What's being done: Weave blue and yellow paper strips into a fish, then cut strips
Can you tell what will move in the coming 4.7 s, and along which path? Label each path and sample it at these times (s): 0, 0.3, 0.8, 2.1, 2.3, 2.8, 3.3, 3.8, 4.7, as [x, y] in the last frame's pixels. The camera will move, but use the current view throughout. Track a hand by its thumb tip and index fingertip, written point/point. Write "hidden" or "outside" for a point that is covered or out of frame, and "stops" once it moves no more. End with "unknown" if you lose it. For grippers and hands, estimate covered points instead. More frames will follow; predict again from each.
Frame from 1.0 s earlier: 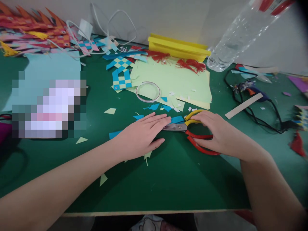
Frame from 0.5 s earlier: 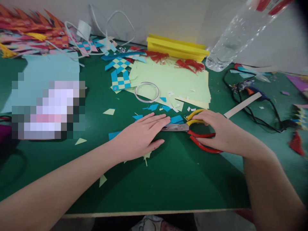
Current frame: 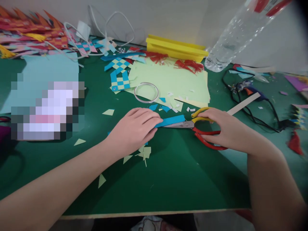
blue paper strips: [166, 122] [168, 122] [169, 125] [169, 126] [170, 126] [171, 126] [168, 123] stops
left hand: [157, 127]/[162, 122] [156, 128]/[158, 125] [155, 127]/[162, 125] [155, 126]/[165, 127] [157, 130]/[166, 130] [160, 133]/[167, 130] [155, 128]/[163, 127] stops

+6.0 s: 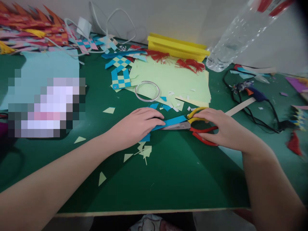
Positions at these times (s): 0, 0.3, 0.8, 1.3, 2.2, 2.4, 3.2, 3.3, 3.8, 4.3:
scissors with red and yellow handles: [192, 126] [192, 126] [192, 126] [198, 124] [195, 125] [195, 125] [192, 126] [192, 126] [192, 126] [190, 127]
right hand: [196, 135]/[190, 119] [196, 134]/[191, 120] [197, 135]/[191, 120] [203, 132]/[197, 118] [200, 134]/[195, 118] [199, 134]/[195, 118] [196, 136]/[192, 120] [196, 135]/[191, 120] [196, 135]/[191, 121] [194, 135]/[189, 122]

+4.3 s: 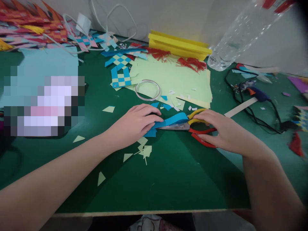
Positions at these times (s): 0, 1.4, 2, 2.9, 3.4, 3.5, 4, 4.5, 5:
scissors with red and yellow handles: [191, 127] [196, 127] [194, 127] [192, 128] [190, 129] [189, 129] [189, 129] [196, 126] [198, 127]
left hand: [154, 123]/[162, 123] [150, 123]/[162, 125] [151, 123]/[162, 125] [151, 123]/[162, 125] [151, 123]/[162, 125] [152, 123]/[162, 126] [151, 122]/[161, 125] [152, 125]/[157, 126] [152, 125]/[163, 129]
right hand: [195, 136]/[190, 121] [201, 135]/[196, 120] [199, 135]/[193, 120] [196, 136]/[190, 121] [193, 138]/[189, 123] [192, 137]/[189, 123] [193, 138]/[189, 123] [201, 135]/[196, 121] [202, 136]/[198, 121]

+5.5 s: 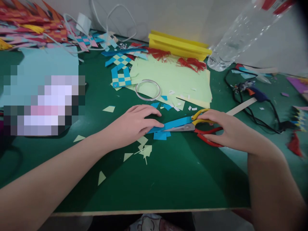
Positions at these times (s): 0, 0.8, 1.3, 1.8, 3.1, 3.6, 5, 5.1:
scissors with red and yellow handles: [195, 127] [192, 129] [191, 129] [189, 131] [197, 127] [196, 128] [191, 129] [191, 129]
left hand: [153, 125]/[162, 128] [153, 125]/[161, 128] [152, 124]/[161, 129] [152, 124]/[161, 129] [157, 134]/[164, 128] [155, 132]/[161, 131] [154, 127]/[163, 129] [154, 127]/[163, 129]
right hand: [200, 136]/[195, 121] [196, 139]/[192, 122] [195, 138]/[190, 122] [193, 141]/[188, 125] [201, 136]/[197, 121] [201, 137]/[196, 122] [195, 138]/[190, 122] [195, 138]/[190, 122]

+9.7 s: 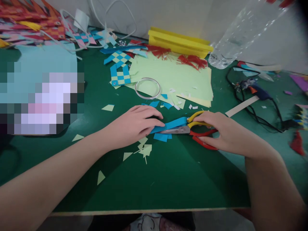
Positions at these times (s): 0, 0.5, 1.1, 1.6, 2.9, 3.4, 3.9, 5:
scissors with red and yellow handles: [191, 130] [193, 129] [191, 130] [190, 130] [188, 131] [186, 133] [186, 133] [184, 135]
right hand: [197, 139]/[190, 124] [198, 137]/[192, 125] [196, 140]/[191, 124] [194, 139]/[189, 124] [192, 140]/[187, 127] [190, 141]/[186, 128] [190, 141]/[186, 128] [188, 143]/[184, 131]

